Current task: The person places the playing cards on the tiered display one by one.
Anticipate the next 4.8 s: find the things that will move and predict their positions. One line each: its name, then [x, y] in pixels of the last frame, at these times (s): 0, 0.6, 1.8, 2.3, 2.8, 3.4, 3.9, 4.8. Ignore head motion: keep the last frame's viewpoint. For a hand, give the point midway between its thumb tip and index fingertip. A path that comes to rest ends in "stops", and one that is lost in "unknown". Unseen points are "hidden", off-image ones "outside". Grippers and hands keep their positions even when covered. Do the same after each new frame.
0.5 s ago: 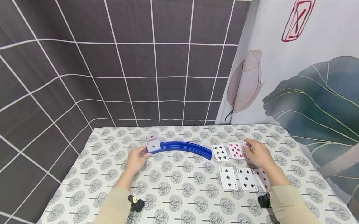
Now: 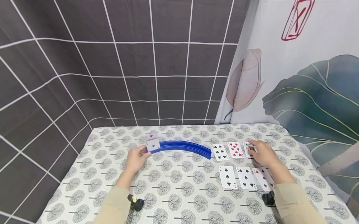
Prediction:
queen of clubs playing card: [249, 149] [250, 149] [251, 149] [252, 147] [247, 139] [233, 133] [223, 132] [203, 131]
right hand: [253, 147] [256, 149] [255, 147] [259, 139] [255, 133] [242, 127] [231, 125] [211, 126]

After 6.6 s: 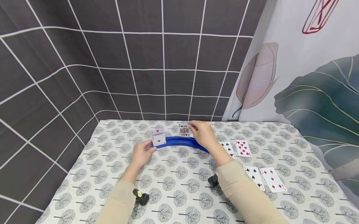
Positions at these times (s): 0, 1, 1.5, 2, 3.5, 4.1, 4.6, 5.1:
queen of clubs playing card: [185, 131] [178, 131] stops
right hand: [191, 125] [184, 126] [185, 127] [193, 129] [219, 136] [232, 140] [240, 145] [245, 149]

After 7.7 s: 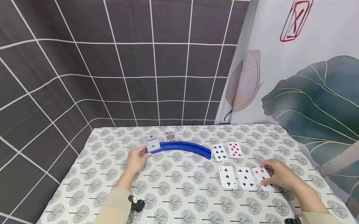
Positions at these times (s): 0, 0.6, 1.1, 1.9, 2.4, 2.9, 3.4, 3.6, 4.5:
five of diamonds playing card: [264, 179] [265, 178] [262, 165] [248, 149] [234, 144] [225, 141] [215, 136] [211, 136] [195, 140]
right hand: [265, 177] [265, 173] [268, 160] [255, 144] [244, 140] [233, 137] [222, 133] [219, 133] [200, 136]

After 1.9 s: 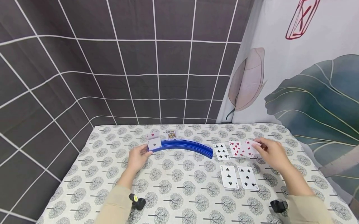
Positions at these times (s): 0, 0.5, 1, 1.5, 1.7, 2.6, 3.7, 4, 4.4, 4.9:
five of diamonds playing card: [251, 149] [237, 143] [227, 140] [218, 135] [214, 136] [197, 139] [181, 141] [178, 140] [175, 141] [174, 141]
right hand: [258, 144] [246, 140] [235, 137] [225, 133] [221, 132] [202, 135] [187, 138] [184, 138] [182, 138] [179, 139]

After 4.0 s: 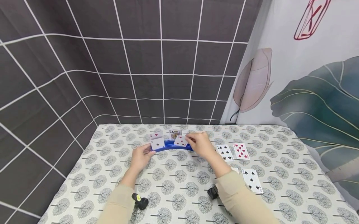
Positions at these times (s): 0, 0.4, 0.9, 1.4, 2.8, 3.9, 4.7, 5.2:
right hand: [188, 138] [186, 139] [183, 139] [181, 138] [206, 139] [226, 140] [238, 141] [243, 144]

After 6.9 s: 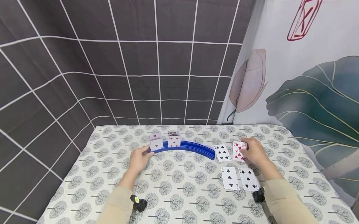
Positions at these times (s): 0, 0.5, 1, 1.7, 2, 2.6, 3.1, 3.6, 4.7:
eight of hearts playing card: [240, 151] [238, 147] [233, 141] [222, 137] [218, 137] [208, 135] [201, 135] [196, 136] [192, 135]
right hand: [245, 146] [245, 140] [241, 137] [231, 133] [225, 132] [214, 131] [208, 131] [201, 131] [198, 130]

